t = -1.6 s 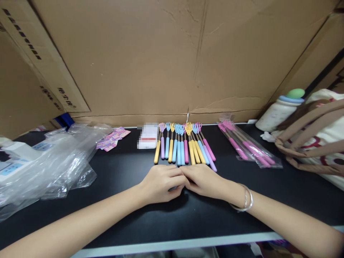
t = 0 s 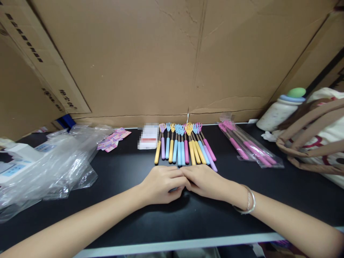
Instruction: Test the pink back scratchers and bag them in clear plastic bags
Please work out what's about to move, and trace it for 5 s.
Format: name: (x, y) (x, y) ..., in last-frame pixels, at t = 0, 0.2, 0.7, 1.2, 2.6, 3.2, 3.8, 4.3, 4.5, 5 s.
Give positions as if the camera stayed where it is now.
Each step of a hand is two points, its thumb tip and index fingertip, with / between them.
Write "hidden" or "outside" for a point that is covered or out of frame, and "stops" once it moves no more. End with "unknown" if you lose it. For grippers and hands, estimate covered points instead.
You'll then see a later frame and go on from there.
clear plastic bag: hidden hidden hidden hidden hidden hidden (62, 163) (162, 178) (176, 177) (177, 198)
right hand: (182, 180)/(181, 182) (182, 181)/(182, 182) (182, 181)/(182, 182) (183, 181)/(181, 183) (182, 179)/(180, 181) (183, 179)/(181, 181) (183, 179)/(182, 182) (189, 159)/(184, 166) (197, 145)/(188, 156) (189, 161)/(184, 164)

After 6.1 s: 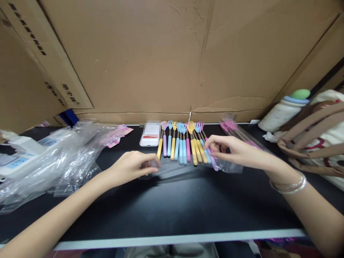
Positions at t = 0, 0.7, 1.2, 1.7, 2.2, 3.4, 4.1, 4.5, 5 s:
clear plastic bag: (182, 165) (193, 136) (186, 155) (186, 159) (186, 159) (182, 164) (185, 159) (185, 158) (185, 161)
left hand: (157, 169)/(157, 168) (163, 157)/(166, 156) (170, 169)/(176, 164) (173, 175)/(180, 169) (173, 173)/(170, 178) (174, 174)/(172, 163) (170, 167)/(163, 173) (166, 161)/(164, 173) (167, 175)/(179, 175)
right hand: (210, 153)/(206, 151) (212, 138)/(208, 132) (183, 176)/(175, 169) (184, 177)/(175, 176) (184, 176)/(175, 173) (192, 165)/(178, 158) (194, 158)/(188, 157) (197, 156)/(192, 161) (194, 160)/(190, 167)

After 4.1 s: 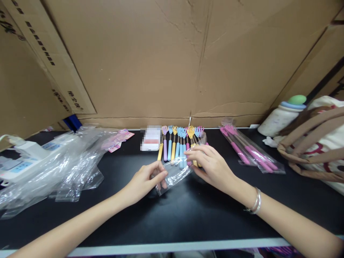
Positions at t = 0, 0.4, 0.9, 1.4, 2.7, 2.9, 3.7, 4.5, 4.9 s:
clear plastic bag: (184, 163) (184, 163) (184, 166) (182, 170) (178, 150) (178, 152) (177, 156) (178, 156) (184, 166)
left hand: (170, 172)/(163, 178) (166, 166)/(164, 178) (166, 180)/(179, 179) (173, 198)/(185, 208) (175, 167)/(181, 172) (183, 172)/(186, 173) (179, 172)/(187, 178) (183, 178)/(193, 177) (177, 174)/(189, 163)
right hand: (194, 163)/(188, 162) (196, 161)/(191, 166) (194, 165)/(189, 171) (190, 169)/(186, 175) (193, 165)/(186, 161) (188, 172)/(183, 162) (184, 174)/(185, 171) (193, 167)/(192, 169) (202, 164)/(203, 170)

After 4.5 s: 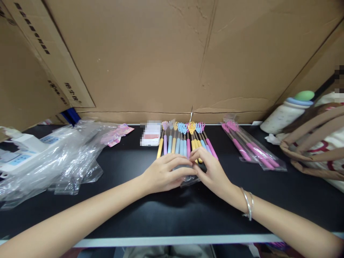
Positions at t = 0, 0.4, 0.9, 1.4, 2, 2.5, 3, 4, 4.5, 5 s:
clear plastic bag: (179, 152) (185, 162) (176, 158) (175, 161) (171, 164) (168, 169) (163, 164) (155, 161) (153, 155) (150, 153)
pink back scratcher: (209, 142) (209, 142) (209, 142) (209, 142) (209, 142) (209, 142) (209, 142) (215, 140) (228, 134) (228, 112)
left hand: (184, 174)/(194, 172) (177, 169)/(190, 158) (164, 160)/(175, 147) (159, 165)/(171, 153) (159, 164)/(168, 157) (176, 181)/(184, 161) (174, 167)/(181, 157) (166, 163)/(173, 157) (163, 156)/(169, 149) (161, 152)/(166, 144)
right hand: (194, 163)/(193, 165) (204, 160)/(204, 166) (205, 149)/(208, 153) (192, 159)/(195, 154) (190, 160)/(189, 156) (185, 166)/(186, 161) (191, 161)/(191, 154) (217, 147)/(215, 144) (226, 136)/(227, 134) (233, 125)/(225, 116)

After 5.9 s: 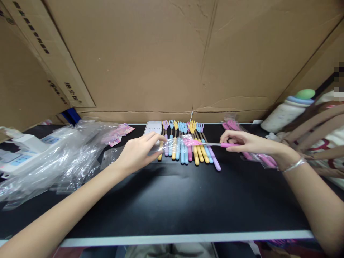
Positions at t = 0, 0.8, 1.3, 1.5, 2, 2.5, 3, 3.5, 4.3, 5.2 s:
clear plastic bag: (150, 150) (152, 156) (153, 161) (153, 162) (155, 159) (153, 165) (153, 163) (153, 168) stops
pink back scratcher: (216, 145) (203, 154) (185, 161) (183, 162) (176, 157) (160, 165) (158, 162) (157, 168) (156, 168) (156, 165)
left hand: (159, 150)/(163, 142) (163, 156)/(168, 150) (169, 164)/(174, 158) (169, 164)/(174, 159) (165, 159)/(170, 154) (172, 168)/(177, 158) (170, 165)/(175, 156) (174, 172)/(180, 163) (172, 171)/(180, 161) (170, 167)/(178, 156)
right hand: (225, 149)/(223, 145) (215, 158)/(212, 154) (196, 164)/(205, 160) (195, 165)/(199, 163) (208, 152)/(207, 152) (192, 167)/(193, 164) (196, 160)/(187, 158) (191, 172)/(187, 164) (195, 168)/(186, 160) (200, 161)/(187, 161)

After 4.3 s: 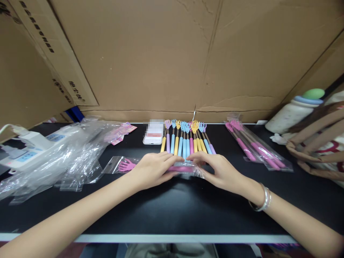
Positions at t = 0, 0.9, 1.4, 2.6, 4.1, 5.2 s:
clear plastic bag: (155, 168) (154, 165) (159, 161) (173, 173) (159, 181) (180, 183)
pink back scratcher: (158, 168) (158, 165) (163, 161) (175, 155) (165, 165) (178, 165)
left hand: (174, 171)/(182, 161) (172, 167)/(180, 156) (174, 162)/(179, 156) (182, 122)/(183, 122) (178, 128)/(180, 128) (177, 126)/(179, 128)
right hand: (198, 168)/(189, 160) (203, 162)/(189, 161) (197, 165)/(193, 164) (183, 122)/(183, 119) (184, 133)/(183, 135) (185, 129)/(186, 122)

